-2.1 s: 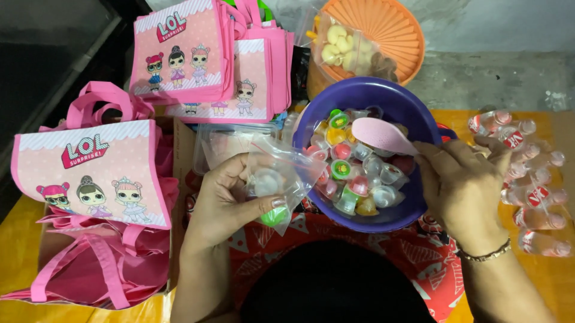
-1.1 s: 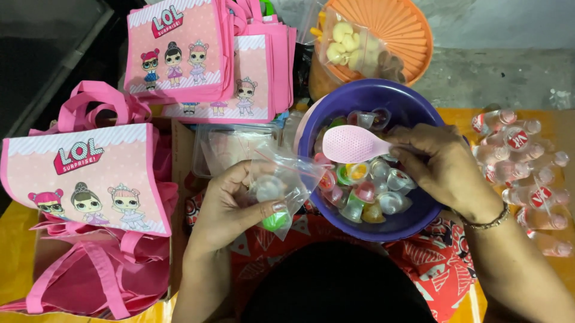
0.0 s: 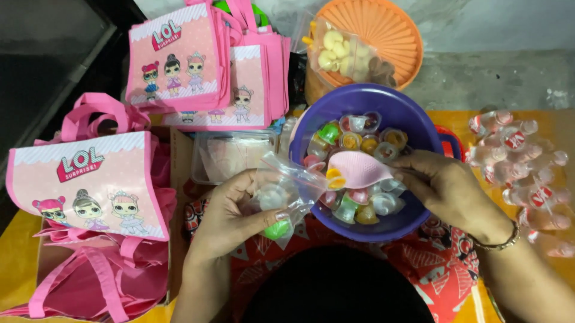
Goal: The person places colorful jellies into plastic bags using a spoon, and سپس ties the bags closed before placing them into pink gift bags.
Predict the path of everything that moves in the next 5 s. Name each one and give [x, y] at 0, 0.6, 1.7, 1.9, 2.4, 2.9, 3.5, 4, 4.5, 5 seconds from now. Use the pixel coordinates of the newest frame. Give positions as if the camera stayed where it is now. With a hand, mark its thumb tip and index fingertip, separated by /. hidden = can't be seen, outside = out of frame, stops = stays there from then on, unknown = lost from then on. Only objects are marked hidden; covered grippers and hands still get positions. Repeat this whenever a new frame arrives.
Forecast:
pink plastic rice spoon: [361, 170] [365, 171] [381, 163] [369, 164] [357, 158] [357, 165] [365, 167] [352, 165] [336, 161] [343, 156]
small clear zip bag of jellies: [286, 199] [289, 201] [297, 169] [295, 172] [285, 172] [289, 184] [340, 200] [359, 203] [373, 203] [376, 201]
orange jelly cup: [335, 179] [342, 173] [342, 165] [337, 165] [331, 169] [331, 170] hidden hidden hidden [332, 150]
left hand: [280, 218]/[280, 180] [284, 219]/[283, 182] [292, 188]/[291, 154] [285, 181]/[287, 153] [279, 198]/[277, 157] [280, 206]/[280, 167] [319, 217]/[322, 159] [346, 223]/[343, 161] [363, 224]/[356, 157] [367, 226]/[371, 165]
right hand: [403, 178]/[393, 166] [407, 201]/[396, 178] [420, 176]/[414, 162] [407, 177]/[398, 164] [396, 172]/[388, 158] [395, 178]/[385, 171] [397, 182]/[387, 172] [408, 196]/[382, 171] [397, 185]/[383, 170] [400, 185]/[383, 173]

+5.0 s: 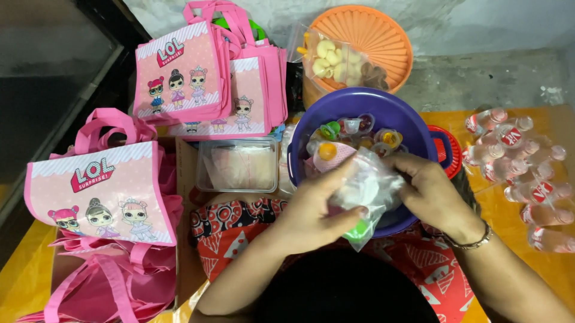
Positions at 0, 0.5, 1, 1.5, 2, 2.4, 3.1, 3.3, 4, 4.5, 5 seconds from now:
pink plastic rice spoon: [338, 157] [386, 158] [406, 163] [397, 178] [385, 188] [391, 190] [393, 197] [396, 194] [389, 209] [385, 210] [391, 210]
small clear zip bag of jellies: [368, 196] [310, 198] [333, 205] [338, 206] [342, 238] [345, 231] [340, 217] [340, 212] [340, 218] [341, 221] [352, 227]
orange jelly cup: [327, 152] [361, 147] [388, 163] [377, 181] [363, 194] [369, 193] [363, 197] [367, 191] [360, 207] [352, 201] [352, 220]
left hand: [361, 221]/[362, 161] [304, 211]/[304, 178] [325, 217]/[335, 183] [333, 219]/[343, 194] [350, 231]/[362, 206] [360, 219]/[367, 203] [365, 222]/[335, 199] [355, 225]/[345, 195] [352, 225]/[349, 199] [369, 212]/[348, 201] [356, 260]/[367, 189]
right hand: [394, 182]/[377, 171] [438, 172]/[424, 155] [465, 169]/[445, 150] [454, 179]/[431, 162] [439, 183]/[413, 175] [450, 190]/[425, 178] [448, 196]/[426, 185] [449, 193]/[426, 180] [448, 212]/[421, 199] [443, 214]/[421, 198] [452, 206]/[425, 195]

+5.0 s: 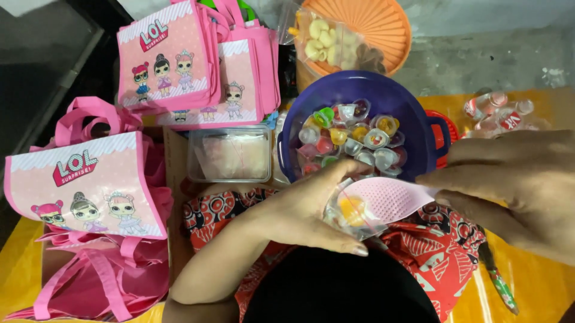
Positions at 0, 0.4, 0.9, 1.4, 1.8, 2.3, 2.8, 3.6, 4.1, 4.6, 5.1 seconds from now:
pink plastic rice spoon: [392, 198] [387, 196] [395, 189] [419, 153] [364, 191] [373, 192] [365, 170] [355, 164] [361, 158] [345, 167] [362, 163]
small clear zip bag of jellies: [350, 217] [341, 221] [341, 218] [347, 203] [361, 223] [372, 237] [373, 211] [361, 203] [361, 195] [358, 210] [356, 203]
orange jelly cup: [351, 209] [352, 209] [361, 200] [359, 181] [380, 174] [406, 166] [398, 174] [385, 186] [375, 182] [372, 187] [370, 189]
left hand: [355, 252]/[367, 176] [327, 248]/[355, 179] [353, 218]/[366, 191] [357, 196]/[365, 174] [361, 201]/[359, 163] [365, 241]/[377, 183] [368, 215]/[369, 173] [365, 208]/[366, 174] [357, 201]/[357, 176] [357, 211]/[354, 165] [360, 203]/[360, 174]
right hand: [457, 193]/[429, 181] [446, 192]/[424, 181] [446, 191]/[432, 181] [452, 209]/[463, 152] [384, 203]/[372, 163] [419, 200]/[400, 157] [409, 188]/[396, 157] [404, 181]/[388, 167] [402, 174]/[389, 166] [400, 177]/[385, 162] [398, 182]/[397, 175]

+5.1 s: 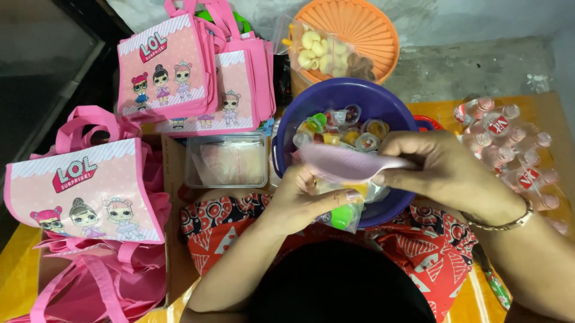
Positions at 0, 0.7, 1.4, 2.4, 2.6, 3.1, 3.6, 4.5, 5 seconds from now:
pink plastic rice spoon: [350, 164] [376, 147] [380, 158] [393, 162] [394, 164] [462, 152] [412, 148] outside [517, 69]
small clear zip bag of jellies: [345, 203] [347, 189] [342, 191] [294, 167] [299, 167] [305, 171] [329, 180] [318, 197] [329, 181]
orange jelly cup: [358, 189] [353, 180] [350, 187] [299, 162] [304, 162] [308, 164] [334, 174] [322, 193] [335, 177]
purple bowl of jelly cups: [349, 151] [349, 151] [349, 151] [349, 151] [349, 151] [349, 151] [351, 149] [524, 76] [465, 59]
left hand: [348, 202]/[348, 175] [355, 199]/[356, 177] [335, 177]/[349, 175] [271, 154]/[282, 147] [276, 154]/[288, 151] [276, 155]/[286, 154] [304, 158]/[316, 165] [288, 180]/[298, 170] [308, 166]/[317, 159]
right hand: [384, 182]/[383, 175] [389, 169]/[384, 159] [379, 179]/[379, 172] [427, 199]/[423, 185] [430, 203]/[423, 182] [448, 184]/[454, 174] [391, 181]/[390, 180] [549, 140]/[552, 152] [484, 96]/[484, 93]

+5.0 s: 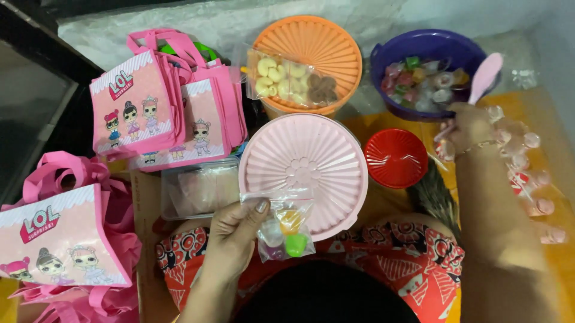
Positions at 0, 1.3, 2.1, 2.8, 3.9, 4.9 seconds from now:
pink plastic rice spoon: [484, 78] [428, 141] [384, 153] [372, 158] stops
small clear zip bag of jellies: [284, 226] [286, 237] [293, 245] [296, 214] [291, 208] [290, 211]
orange jelly cup: [289, 221] [295, 233] [301, 239] [298, 215] [296, 204] [294, 214]
purple bowl of jelly cups: [428, 75] [385, 99] stops
left hand: [261, 212]/[270, 204] [273, 221]/[283, 220] [280, 226]/[292, 226] [284, 205]/[293, 202] [288, 203]/[287, 197] [284, 206]/[283, 205]
right hand: [456, 108]/[455, 105] [425, 160]/[435, 172] [387, 171]/[397, 166] [327, 212]/[325, 195] [298, 207]/[298, 189] [300, 209]/[300, 199]

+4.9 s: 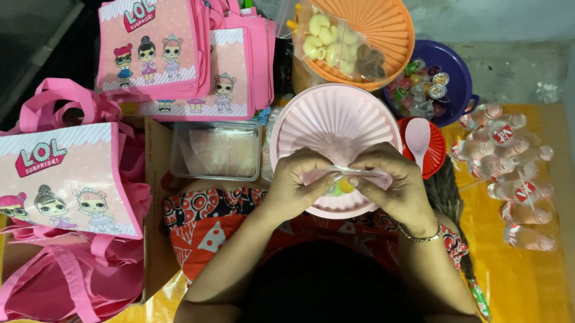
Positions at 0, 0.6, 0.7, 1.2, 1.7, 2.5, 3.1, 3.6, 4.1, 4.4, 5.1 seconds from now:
small clear zip bag of jellies: [341, 181] [343, 185] [341, 184] [341, 184] [344, 179] [342, 181] [343, 186] [340, 181] [339, 173] [336, 165] [366, 138]
orange jelly cup: [345, 185] [347, 188] [347, 187] [347, 188] [347, 181] [346, 183] [348, 191] [348, 186] [341, 176] [340, 171] [375, 152]
left hand: [336, 176]/[336, 173] [337, 180]/[339, 173] [335, 179]/[338, 175] [338, 177]/[339, 175] [340, 173]/[340, 169] [336, 174]/[332, 171] [339, 177]/[339, 178] [327, 168]/[329, 172] [330, 171]/[335, 161] [326, 153]/[332, 153] [321, 133]/[338, 124]
right hand: [350, 181]/[353, 171] [351, 181]/[352, 180] [352, 180]/[352, 179] [348, 179]/[347, 178] [352, 173]/[352, 172] [365, 174]/[370, 177] [343, 185]/[344, 174] [363, 178]/[370, 179] [362, 172]/[370, 168] [360, 156]/[365, 162] [396, 124]/[395, 129]

